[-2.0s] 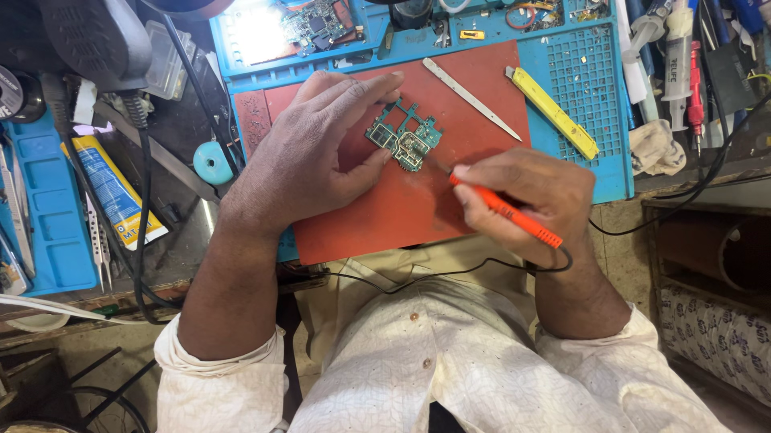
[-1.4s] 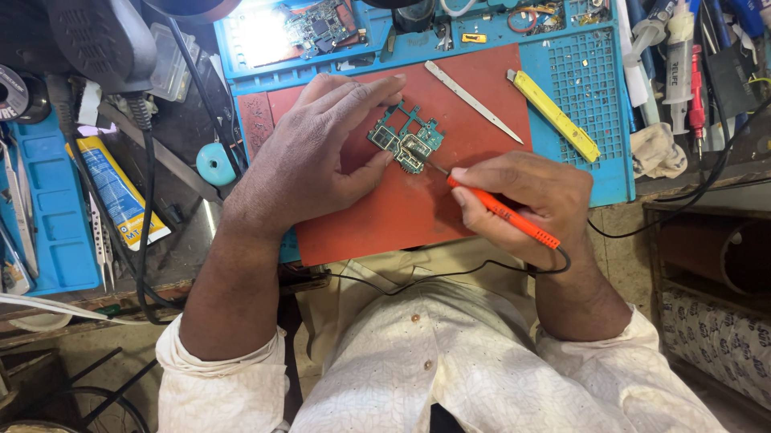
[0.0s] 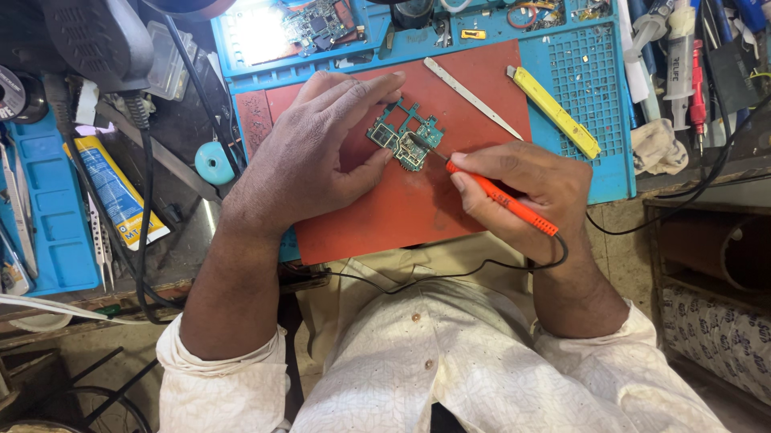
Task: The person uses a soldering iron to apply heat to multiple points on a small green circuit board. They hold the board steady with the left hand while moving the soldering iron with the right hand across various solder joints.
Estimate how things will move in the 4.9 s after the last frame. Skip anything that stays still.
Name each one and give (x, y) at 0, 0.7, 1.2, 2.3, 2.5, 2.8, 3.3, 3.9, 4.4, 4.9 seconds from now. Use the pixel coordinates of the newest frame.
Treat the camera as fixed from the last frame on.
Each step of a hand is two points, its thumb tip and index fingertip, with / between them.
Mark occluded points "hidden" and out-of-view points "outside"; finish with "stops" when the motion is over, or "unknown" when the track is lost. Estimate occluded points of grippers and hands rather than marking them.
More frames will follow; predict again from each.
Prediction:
orange soldering iron: (496, 195) (485, 201) (430, 233) (481, 196) (492, 199) (511, 194) (517, 208) (523, 212) (524, 212) (513, 206)
small green circuit board: (405, 136) (401, 135) (353, 169) (390, 151) (395, 161) (409, 169) (417, 180) (417, 187) (416, 184) (410, 180)
left hand: (387, 160)/(399, 70) (380, 158)/(396, 71) (348, 196)/(349, 104) (379, 194)/(378, 82) (383, 203)/(386, 92) (392, 212)/(400, 103) (403, 221)/(411, 114) (403, 227)/(411, 123) (403, 223)/(410, 119) (396, 221)/(402, 117)
right hand: (461, 180)/(461, 155) (448, 189)/(449, 167) (404, 206)/(405, 183) (440, 188)/(438, 167) (452, 189)/(449, 168) (468, 185)/(473, 167) (474, 198)/(474, 175) (480, 205)/(484, 189) (480, 203)/(480, 183) (472, 199)/(472, 176)

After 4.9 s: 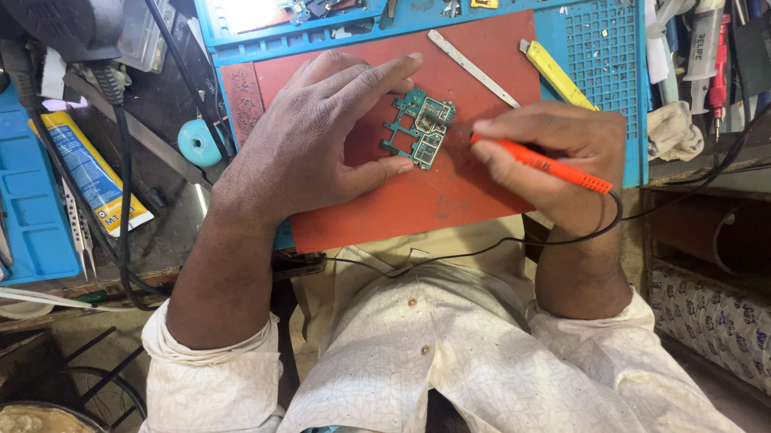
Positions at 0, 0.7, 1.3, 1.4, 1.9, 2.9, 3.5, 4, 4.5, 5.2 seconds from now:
orange soldering iron: (532, 159) (532, 162) (542, 150) (539, 148) (540, 130) (531, 116) (528, 82) (519, 70) (512, 65) (513, 49)
small green circuit board: (420, 126) (416, 127) (422, 120) (421, 116) (419, 110) (399, 80) (424, 12) (418, 10) (416, 5) outside
left hand: (403, 175)/(415, 48) (401, 175)/(409, 48) (406, 168)/(418, 38) (406, 165)/(415, 38) (405, 160)/(414, 31) (379, 124)/outside (409, 80)/outside (392, 63)/outside (392, 57)/outside (397, 42)/outside
right hand: (487, 152)/(487, 126) (485, 152)/(487, 134) (492, 144)/(493, 121) (492, 144)/(493, 121) (488, 119)/(495, 101) (478, 95)/(486, 70) (486, 61)/(488, 36) (477, 53)/(479, 32) (469, 56)/(470, 32) (472, 41)/(469, 11)

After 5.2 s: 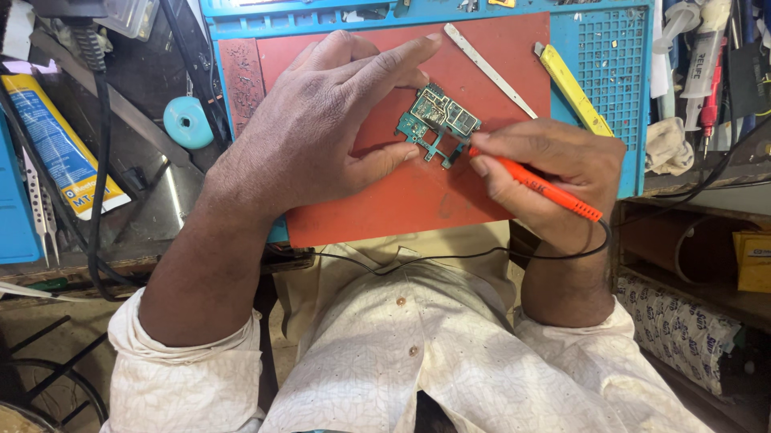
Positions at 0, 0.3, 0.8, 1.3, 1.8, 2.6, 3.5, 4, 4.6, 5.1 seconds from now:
orange soldering iron: (526, 179) (527, 173) (685, 143) (732, 23) (757, 75) (721, 143) (627, 151) (622, 158) outside (577, 239)
small green circuit board: (437, 124) (440, 121) (426, 121) (447, 110) (454, 115) (475, 116) (468, 112) (468, 118) (471, 157) (470, 169)
RELIFE flux syringe: (702, 60) (702, 60) (719, 49) (734, 39) (746, 31) (616, 118) (541, 135) (541, 140) outside (717, 84)
left hand: (407, 159)/(424, 39) (408, 158)/(433, 32) (389, 151)/(415, 32) (409, 144)/(434, 15) (414, 148)/(443, 21) (435, 150)/(478, 13) (433, 147)/(461, 10) (435, 151)/(463, 17) (434, 187)/(472, 65) (429, 198)/(470, 81)
right hand: (484, 162)/(483, 136) (483, 154)/(484, 130) (658, 97)/(669, 78) outside (710, 60)/outside (660, 127)/(714, 127) (578, 141)/(604, 158) (575, 139)/(604, 156) (750, 125)/outside (554, 217)/(550, 194)

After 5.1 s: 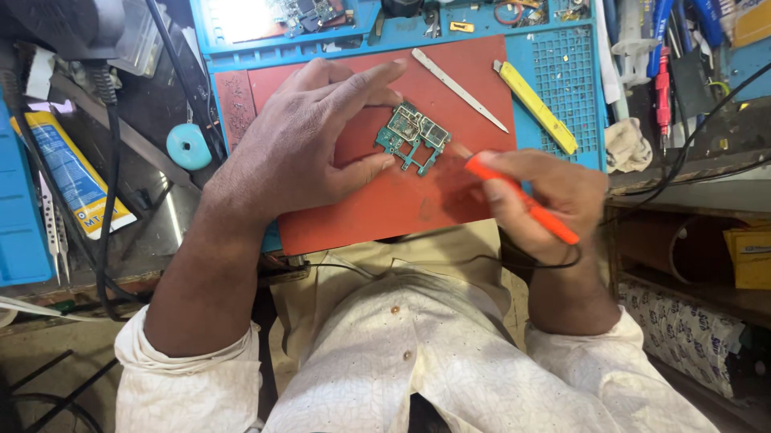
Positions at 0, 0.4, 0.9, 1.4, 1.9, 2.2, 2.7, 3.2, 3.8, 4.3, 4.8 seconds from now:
orange soldering iron: (516, 195) (478, 203) (480, 203) (467, 205) (465, 211) (471, 204) (465, 211) (461, 222) (453, 225) (437, 225) (436, 218)
small green circuit board: (413, 137) (407, 148) (403, 153) (397, 154) (393, 160) (390, 165) (385, 169) (383, 173) (380, 175) (370, 173) (363, 176)
left hand: (382, 169)/(400, 55) (381, 177)/(395, 71) (377, 183)/(388, 75) (370, 185)/(383, 76) (364, 189)/(378, 83) (363, 193)/(376, 90) (355, 195)/(369, 93) (354, 198)/(365, 94) (352, 202)/(363, 96) (346, 201)/(353, 93) (344, 204)/(346, 96)
right hand: (494, 177)/(488, 157) (450, 187)/(451, 168) (452, 189)/(451, 167) (443, 190)/(441, 169) (438, 196)/(436, 173) (440, 197)/(439, 172) (435, 202)/(432, 179) (434, 204)/(433, 183) (426, 211)/(423, 189) (416, 204)/(412, 186) (410, 208)/(405, 187)

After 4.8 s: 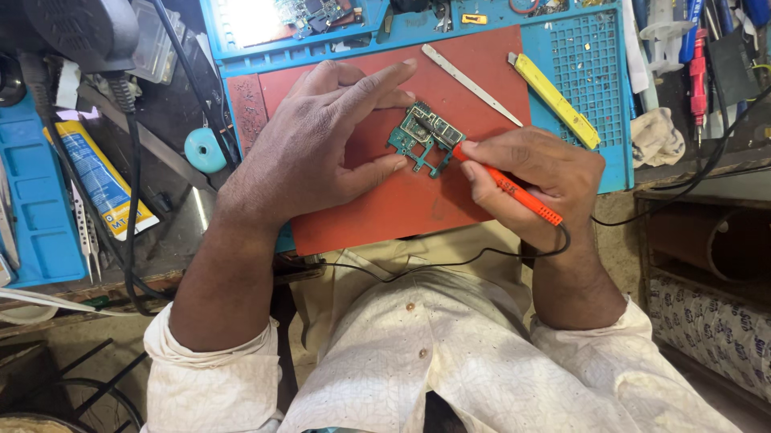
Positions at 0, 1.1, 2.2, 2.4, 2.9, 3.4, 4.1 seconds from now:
orange soldering iron: (499, 180) (499, 185) (507, 180) (509, 182) (503, 174) (494, 165) (497, 165)
small green circuit board: (426, 138) (423, 138) (424, 103) (431, 99) (429, 96) (423, 96) (420, 99)
left hand: (403, 170)/(416, 53) (398, 173)/(409, 54) (417, 169)/(406, 32) (417, 158)/(419, 30) (385, 127)/(405, 33) (385, 126)/(404, 28) (383, 128)/(401, 35)
right hand: (470, 173)/(467, 150) (469, 173)/(468, 150) (469, 160)/(474, 137) (472, 158)/(477, 142) (465, 158)/(469, 137) (456, 157)/(457, 134) (456, 157)/(457, 134)

